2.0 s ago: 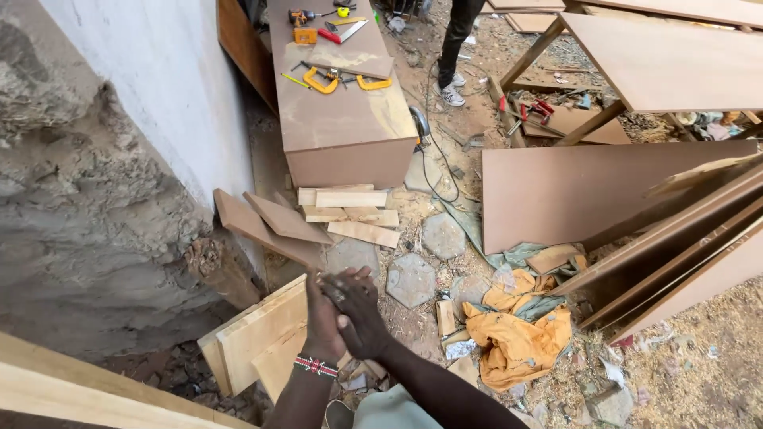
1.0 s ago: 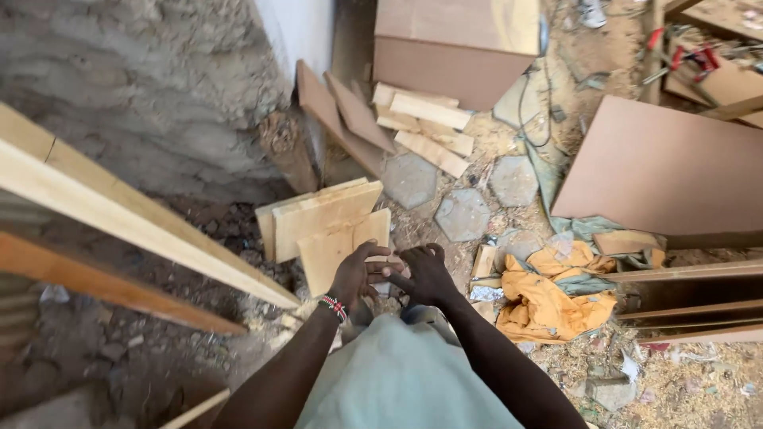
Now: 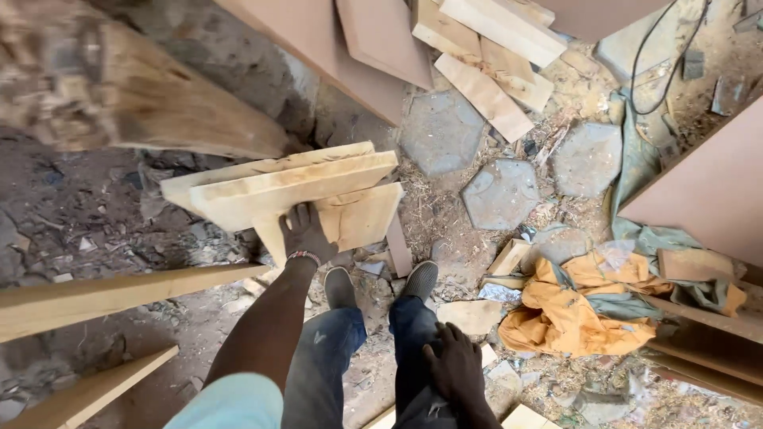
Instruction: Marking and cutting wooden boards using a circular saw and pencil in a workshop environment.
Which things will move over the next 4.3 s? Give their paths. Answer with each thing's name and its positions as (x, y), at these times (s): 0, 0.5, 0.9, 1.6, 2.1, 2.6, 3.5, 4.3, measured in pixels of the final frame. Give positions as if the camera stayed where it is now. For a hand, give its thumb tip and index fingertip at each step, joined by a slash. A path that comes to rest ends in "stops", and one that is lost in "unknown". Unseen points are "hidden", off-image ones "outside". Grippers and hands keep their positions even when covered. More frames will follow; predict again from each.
pale wooden board with dark knot streak: (340, 223) (359, 269) (487, 267) outside hidden hidden outside hidden
left hand: (336, 247)/(312, 204) (341, 293)/(340, 277) (438, 289)/(426, 275) outside outside outside outside unknown
right hand: (427, 348)/(439, 326) (442, 348)/(446, 334) (479, 372)/(479, 358) outside unknown

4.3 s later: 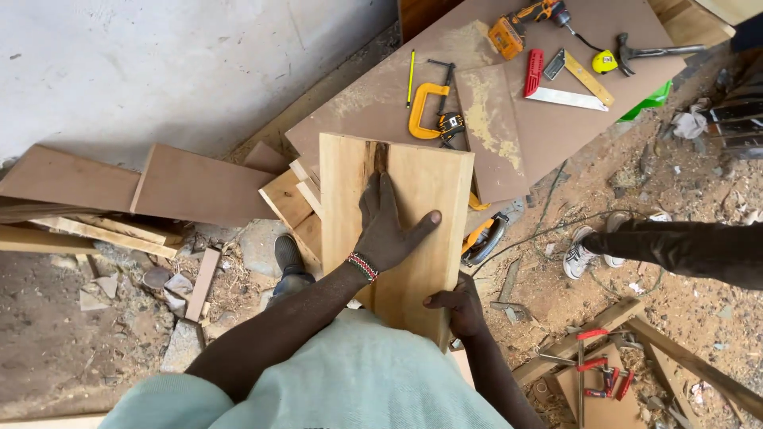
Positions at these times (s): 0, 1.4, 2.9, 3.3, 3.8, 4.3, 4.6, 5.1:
pale wooden board with dark knot streak: (391, 226) (404, 201) (406, 201) (402, 198) (405, 202) stops
left hand: (439, 213)/(386, 176) (377, 112)/(361, 142) (375, 174)/(361, 153) (379, 194)/(364, 175) (378, 173)/(369, 146) (385, 186)/(373, 164) (392, 204)/(389, 205) (383, 189)/(367, 158)
right hand: (424, 304)/(421, 279) (436, 237)/(439, 204) (410, 217)/(432, 200) (410, 218)/(432, 201) (415, 217)/(435, 203) (416, 219)/(437, 207) stops

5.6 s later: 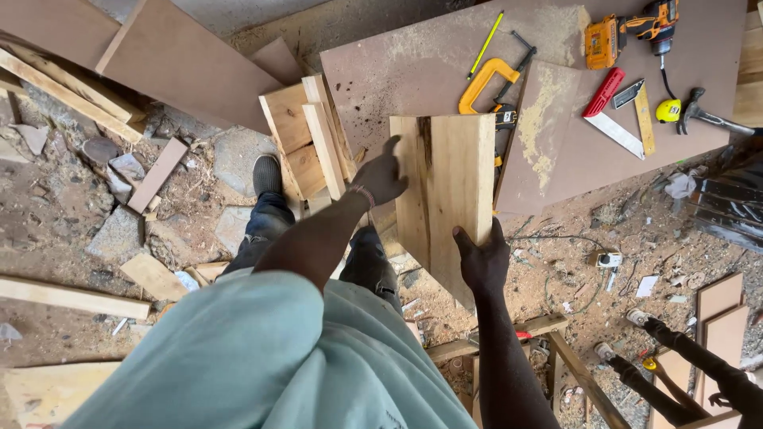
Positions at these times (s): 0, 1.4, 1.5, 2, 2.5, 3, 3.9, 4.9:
pale wooden board with dark knot streak: (444, 200) (443, 202) (441, 204) (440, 203) (434, 204) (431, 207) (421, 200) (341, 196)
left hand: (406, 190)/(403, 142) (424, 128)/(428, 108) (423, 125)/(431, 113) (405, 142)/(415, 119) (408, 126)/(416, 120) (404, 141)/(414, 118) (411, 172)/(408, 181) (310, 170)/(288, 176)
right hand: (451, 228)/(470, 223) (454, 229)/(475, 224) (452, 229)/(473, 222) (445, 231)/(465, 228) (439, 236)/(453, 233) (437, 236)/(454, 234) (420, 238)/(442, 224) (472, 202)/(493, 192)

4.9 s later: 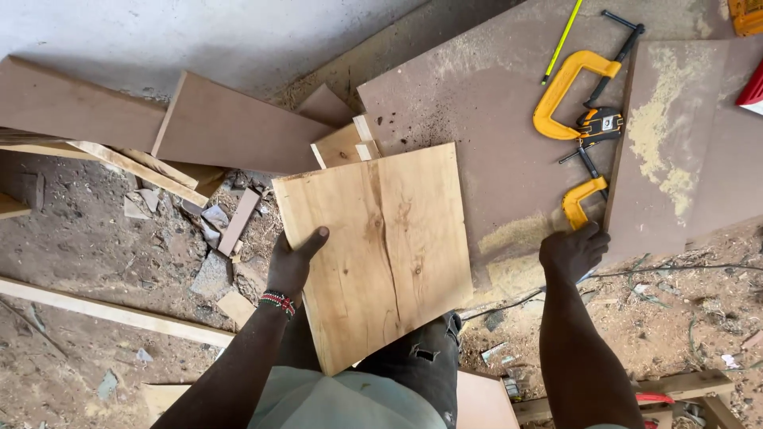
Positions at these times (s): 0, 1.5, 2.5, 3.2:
pale wooden board with dark knot streak: (376, 250) (356, 252) (369, 260) (488, 266)
yellow C-clamp: (584, 199) (417, 164) (443, 183) (677, 164)
left hand: (334, 224)/(315, 229) (326, 209)/(310, 214) (340, 224)/(326, 220) (503, 256)/(481, 221)
right hand: (562, 236)/(593, 223) (387, 198)/(408, 187) (423, 218)/(435, 212) (633, 199)/(647, 182)

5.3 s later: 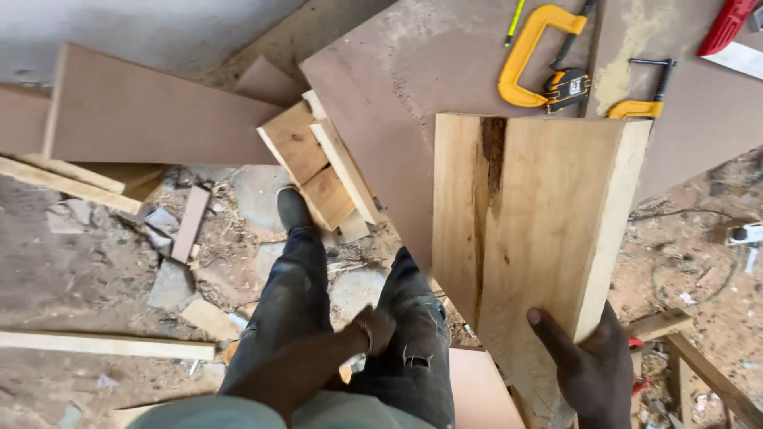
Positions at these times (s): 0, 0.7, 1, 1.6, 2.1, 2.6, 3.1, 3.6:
pale wooden board with dark knot streak: (525, 250) (519, 255) (482, 233) (441, 176) (453, 156) (449, 151) (449, 157) (453, 157)
left hand: (384, 336)/(386, 329) (389, 199)/(406, 173) (369, 167)/(360, 189) (348, 160)/(319, 184) (355, 138)/(320, 153) (409, 216)/(397, 208) stops
right hand: (530, 310)/(555, 303) (561, 341)/(553, 314) (514, 310)/(508, 301) (466, 247)/(469, 249) (462, 254)/(474, 262) (442, 241)/(432, 249) (487, 162)/(480, 179) (491, 159)/(480, 186)

